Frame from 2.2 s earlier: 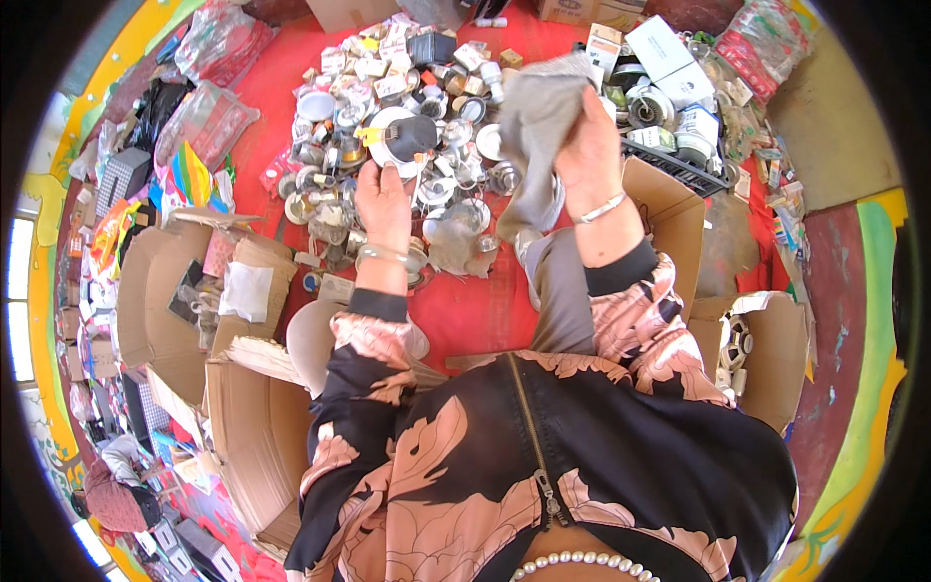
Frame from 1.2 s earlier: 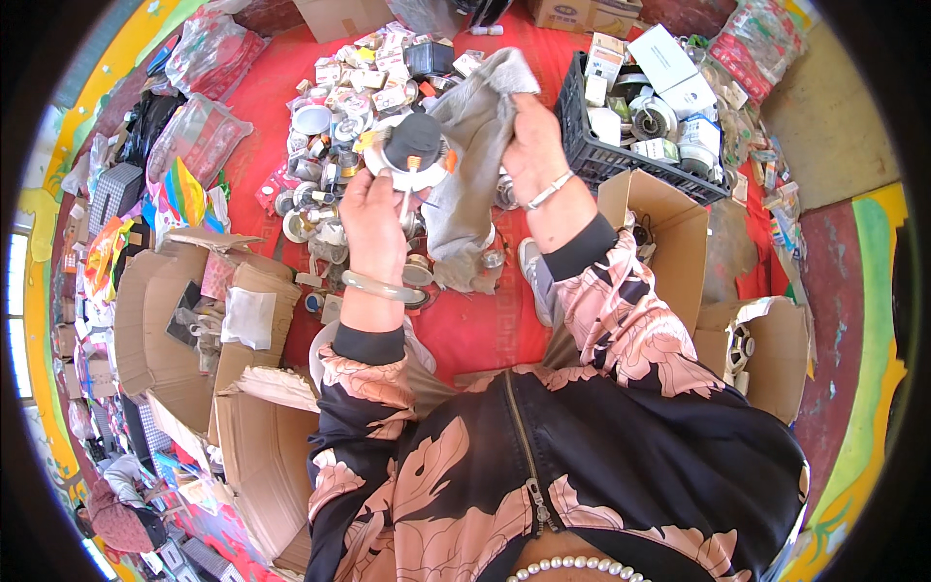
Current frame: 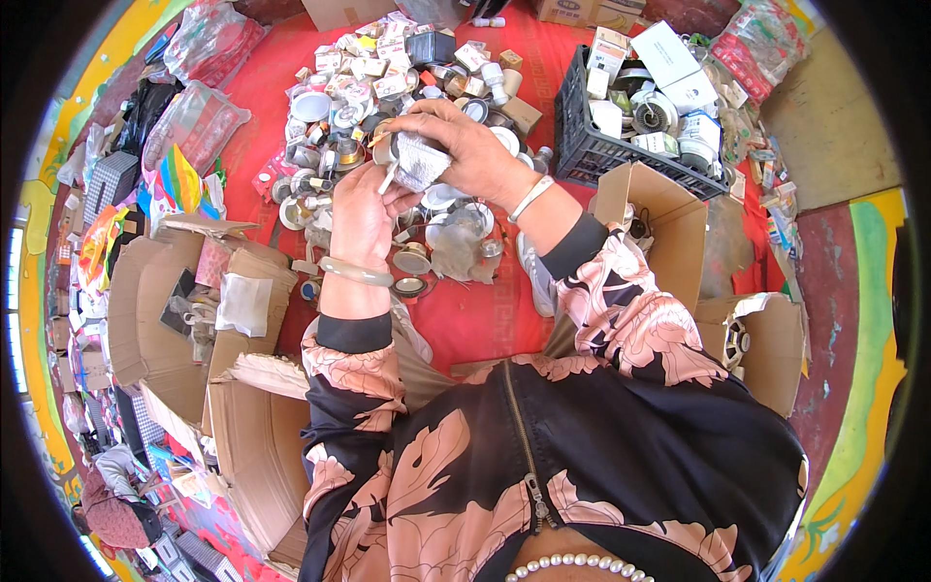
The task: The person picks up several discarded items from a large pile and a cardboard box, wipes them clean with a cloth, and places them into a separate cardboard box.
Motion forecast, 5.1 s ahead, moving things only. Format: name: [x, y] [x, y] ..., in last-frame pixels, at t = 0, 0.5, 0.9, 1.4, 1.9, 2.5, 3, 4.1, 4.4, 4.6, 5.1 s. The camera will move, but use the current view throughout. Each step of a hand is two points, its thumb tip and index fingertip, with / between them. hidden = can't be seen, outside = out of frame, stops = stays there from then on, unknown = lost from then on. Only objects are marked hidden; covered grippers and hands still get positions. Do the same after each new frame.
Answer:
grey wiping cloth: [420, 160] [490, 106] [439, 154] [497, 129] [496, 129] [481, 132] [507, 165] [484, 159] [493, 158] [472, 151] [450, 204]
white downlight with black back: [400, 153] [407, 145] [413, 165] [382, 135] [399, 119] [457, 163] [436, 148] [427, 152] [432, 159] [431, 173] [452, 94]
left hand: [382, 159]/[400, 156] [370, 160]/[388, 158] [377, 166]/[396, 156] [351, 158]/[366, 146] [367, 154]/[373, 125] [417, 180]/[430, 161] [399, 169]/[410, 149] [377, 173]/[385, 145] [389, 175]/[404, 159] [390, 183]/[405, 168] [323, 163]/[337, 160]
right hand: [426, 165]/[393, 129] [498, 77]/[481, 57] [429, 147]/[406, 126] [502, 76]/[493, 71] [477, 108]/[472, 79] [477, 128]/[456, 108] [490, 138]/[466, 112] [489, 116]/[471, 111] [480, 137]/[479, 133] [465, 148]/[465, 140] [490, 103]/[482, 102]

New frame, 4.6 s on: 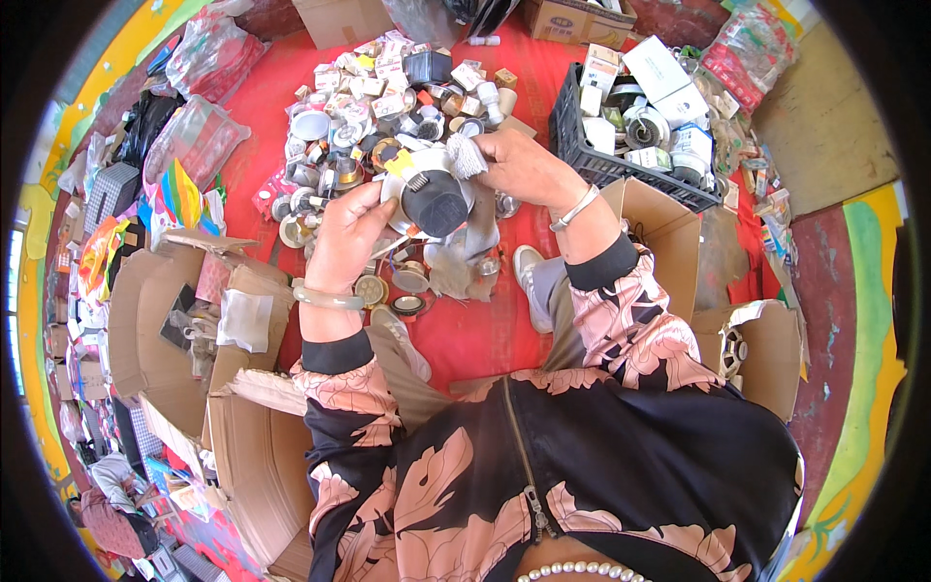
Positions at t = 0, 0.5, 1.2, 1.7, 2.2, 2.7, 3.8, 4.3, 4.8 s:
grey wiping cloth: [468, 172] [447, 223] [440, 175] [512, 157] [436, 170] [472, 242] [389, 223] [465, 190] [469, 212]
white downlight with black back: [429, 194] [449, 116] [405, 130] [360, 161] [393, 183] [394, 184] [359, 169] [381, 162] [428, 185]
left hand: [390, 204]/[404, 189] [325, 183]/[338, 180] [404, 168]/[410, 155] [335, 173]/[341, 146] [348, 174]/[361, 159] [343, 179]/[362, 169] [319, 183]/[327, 164] [333, 172]/[344, 150] [383, 175]/[394, 156]
right hand: [461, 169]/[461, 161] [485, 125]/[478, 123] [439, 154]/[434, 153] [501, 107]/[488, 86] [442, 165]/[427, 153] [445, 185]/[426, 185] [411, 219]/[404, 212] [460, 143]/[450, 141] [456, 155]/[445, 147]

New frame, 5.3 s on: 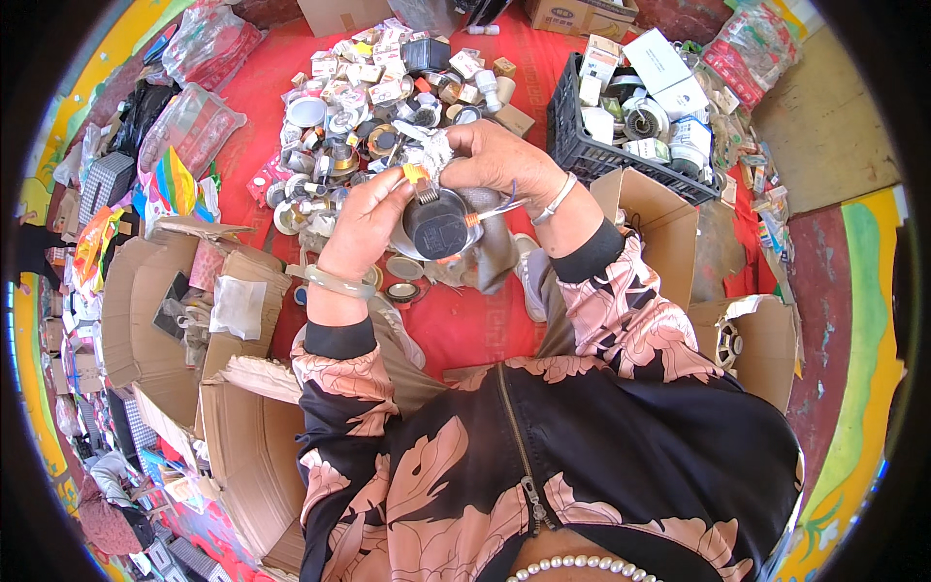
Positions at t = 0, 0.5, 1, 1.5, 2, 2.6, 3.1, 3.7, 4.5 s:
grey wiping cloth: [487, 240] [476, 205] [499, 193] [428, 190] [421, 186] [440, 230] [437, 203] [454, 219] [445, 136]
white downlight with black back: [435, 221] [405, 197] [316, 171] [389, 226] [386, 214] [339, 176] [321, 166] [391, 138] [369, 155]
left hand: [408, 187]/[423, 181] [366, 169]/[381, 160] [268, 183]/[275, 155] [358, 176]/[373, 169] [356, 171]/[375, 164] [302, 168]/[319, 153] [311, 162]/[337, 147] [364, 145]/[375, 126] [331, 156]/[359, 126]
right hand: [440, 179]/[428, 173] [440, 177]/[414, 167] [469, 163]/[464, 152] [439, 173]/[403, 171] [443, 173]/[399, 168] [414, 195]/[383, 187] [449, 108]/[426, 94] [421, 134]/[425, 135] [435, 113]/[437, 96]

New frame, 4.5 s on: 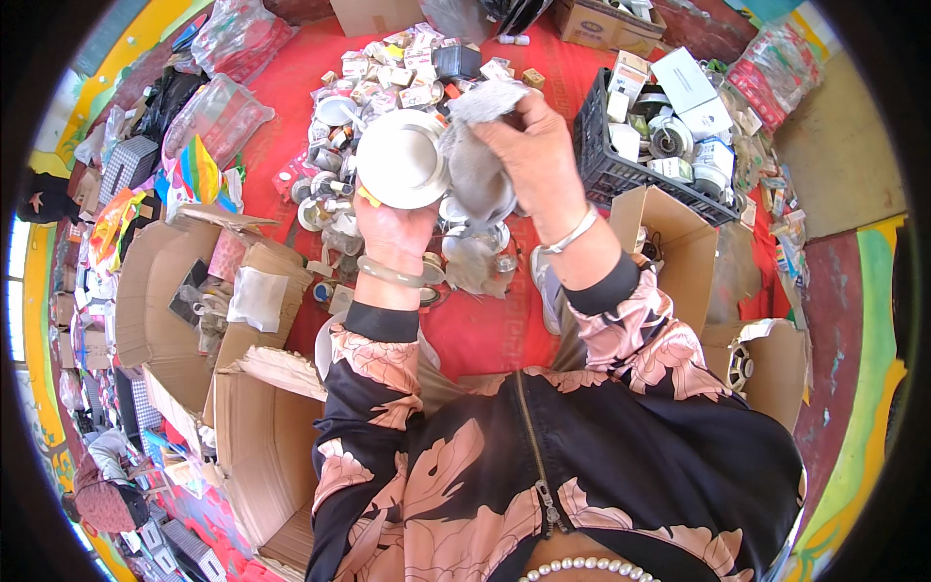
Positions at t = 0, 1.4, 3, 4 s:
grey wiping cloth: [482, 145] [520, 116] [462, 216] [449, 164]
white downlight with black back: [403, 159] [366, 162] [417, 149] [418, 151]
left hand: [365, 156]/[394, 129] [320, 163]/[356, 128] [403, 152]/[411, 138] [390, 155]/[393, 125]
right hand: [473, 122]/[476, 105] [541, 83]/[528, 62] [452, 144]/[419, 114] [436, 141]/[426, 132]

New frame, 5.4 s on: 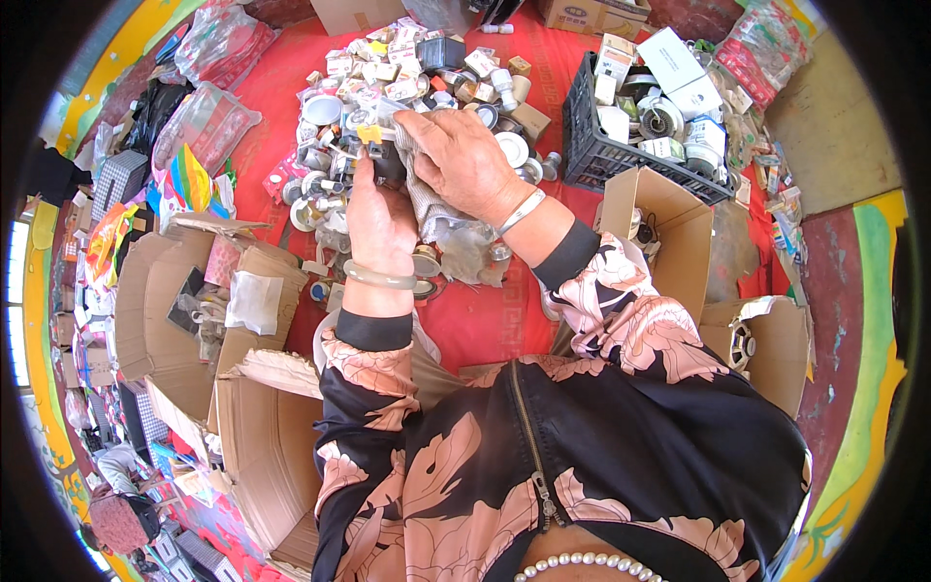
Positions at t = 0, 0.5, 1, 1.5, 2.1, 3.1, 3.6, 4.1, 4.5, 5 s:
grey wiping cloth: [439, 211] [426, 147] [438, 206] [468, 310] [468, 402] [586, 252] [571, 231] [563, 221] [561, 229] [552, 232]
white downlight with black back: [383, 154] [347, 145] [400, 134] [402, 259] [390, 360] hidden hidden hidden hidden hidden
left hand: [362, 152]/[387, 138] [320, 151]/[359, 135] [413, 168]/[375, 128] [425, 276]/[356, 230] [414, 382]/[358, 338] [344, 424]/[342, 428] [280, 431]/[275, 436] [433, 231]/[431, 228] [430, 287]/[401, 287] [436, 288]/[431, 286]
right hand: [425, 153]/[403, 116] [457, 124]/[444, 95] [440, 133]/[413, 128] [433, 242]/[406, 235] [435, 356]/[397, 352] [624, 199]/[593, 191] [604, 178]/[574, 174] [590, 174]/[561, 171] [587, 177]/[563, 182] [569, 189]/[548, 188]

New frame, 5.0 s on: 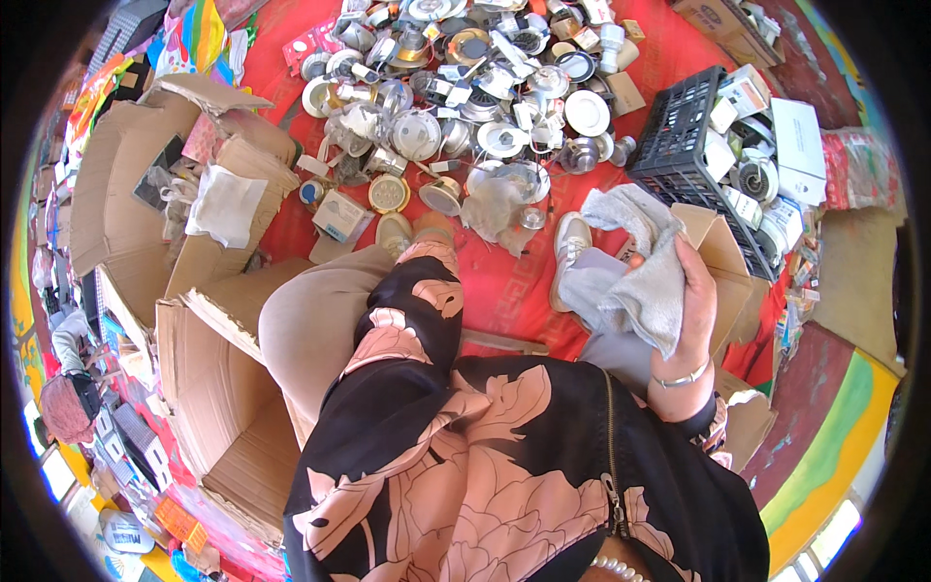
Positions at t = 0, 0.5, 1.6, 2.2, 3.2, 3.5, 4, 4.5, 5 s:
grey wiping cloth: [631, 274] [672, 259] [599, 163] [682, 157] [615, 185] [617, 201] [707, 156] [548, 172] [509, 116]
black and orange round fixture: hidden [488, 149] [584, 102] [646, 128] [623, 131] [619, 130] [516, 78] [507, 77] [472, 74]
left hand: [444, 224]/[438, 219] [465, 134]/[471, 118] [529, 63]/[563, 49] [550, 119]/[564, 13] [586, 137]/[583, 52] [571, 118]/[573, 47] [356, 21]/outside [408, 43]/[489, 22] [363, 43]/[457, 25]
right hand: [677, 240]/[651, 220] [736, 242]/[714, 210] [593, 119]/[629, 27] [761, 109]/[723, 57] [658, 125]/[655, 85] [651, 137]/[624, 97] [786, 152]/[770, 109] [575, 86]/[594, 32] [473, 174]/[472, 142]

